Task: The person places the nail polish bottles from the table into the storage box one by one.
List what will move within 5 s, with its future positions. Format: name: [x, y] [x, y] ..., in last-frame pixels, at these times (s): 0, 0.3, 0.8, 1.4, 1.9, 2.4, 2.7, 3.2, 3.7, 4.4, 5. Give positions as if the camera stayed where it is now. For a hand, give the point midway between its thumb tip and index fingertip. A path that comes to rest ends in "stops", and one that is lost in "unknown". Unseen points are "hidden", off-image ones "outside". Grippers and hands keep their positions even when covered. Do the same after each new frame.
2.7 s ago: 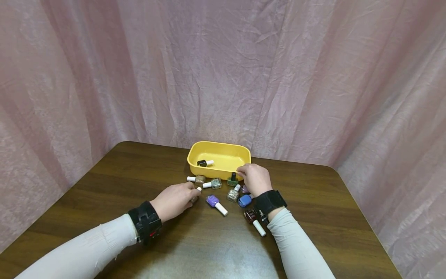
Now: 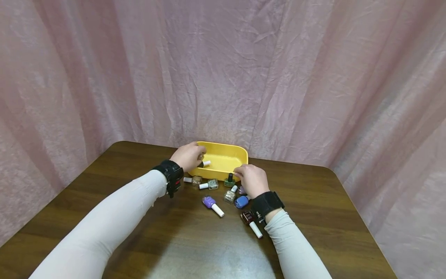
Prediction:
left hand: [202, 156] [201, 157] [199, 157] [199, 157] [199, 157] [200, 155] [200, 155] [198, 157] [198, 162] [198, 176] [197, 184]

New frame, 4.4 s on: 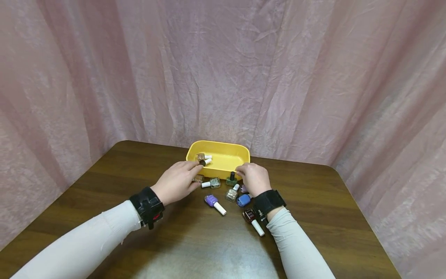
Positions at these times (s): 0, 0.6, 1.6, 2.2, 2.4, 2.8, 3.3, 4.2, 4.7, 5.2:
left hand: [200, 175] [199, 182] [195, 181] [192, 181] stops

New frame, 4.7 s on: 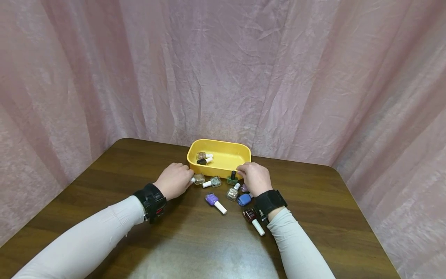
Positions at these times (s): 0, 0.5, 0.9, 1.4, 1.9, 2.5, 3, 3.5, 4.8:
champagne glitter nail polish bottle: [198, 179] [200, 177] [201, 173] [203, 163] [203, 158] [205, 152] [205, 151] [204, 152] [206, 155]
left hand: [189, 180] [191, 179] [192, 174] [194, 165] [194, 160] [196, 155] stops

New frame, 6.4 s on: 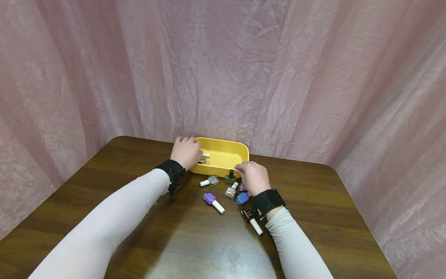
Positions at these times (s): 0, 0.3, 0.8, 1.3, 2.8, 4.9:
left hand: [199, 150] [201, 150] [205, 154] [209, 160] [212, 189] [211, 203]

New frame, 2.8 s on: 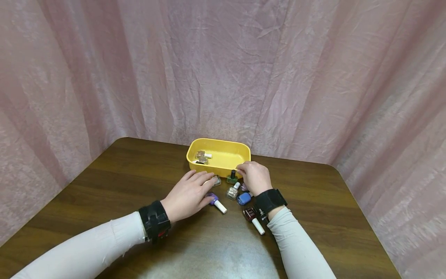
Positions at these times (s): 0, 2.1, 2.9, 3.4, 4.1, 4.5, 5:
purple nail polish bottle with white cap: [215, 202] [216, 203] [215, 205] [216, 202] [215, 177] [212, 163] [213, 155]
left hand: [214, 189] [213, 203] [212, 204] [212, 201] [209, 177] [208, 165] [209, 155]

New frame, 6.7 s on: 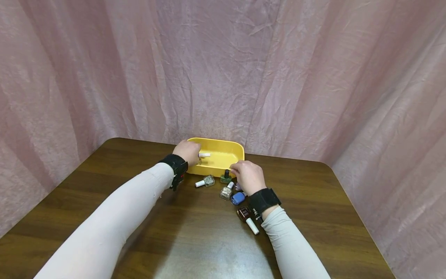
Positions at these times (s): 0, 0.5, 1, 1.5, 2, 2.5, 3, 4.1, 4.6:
left hand: [197, 156] [194, 156] [195, 158] [197, 155] [201, 151] [204, 152] [204, 154] [205, 163] [204, 171]

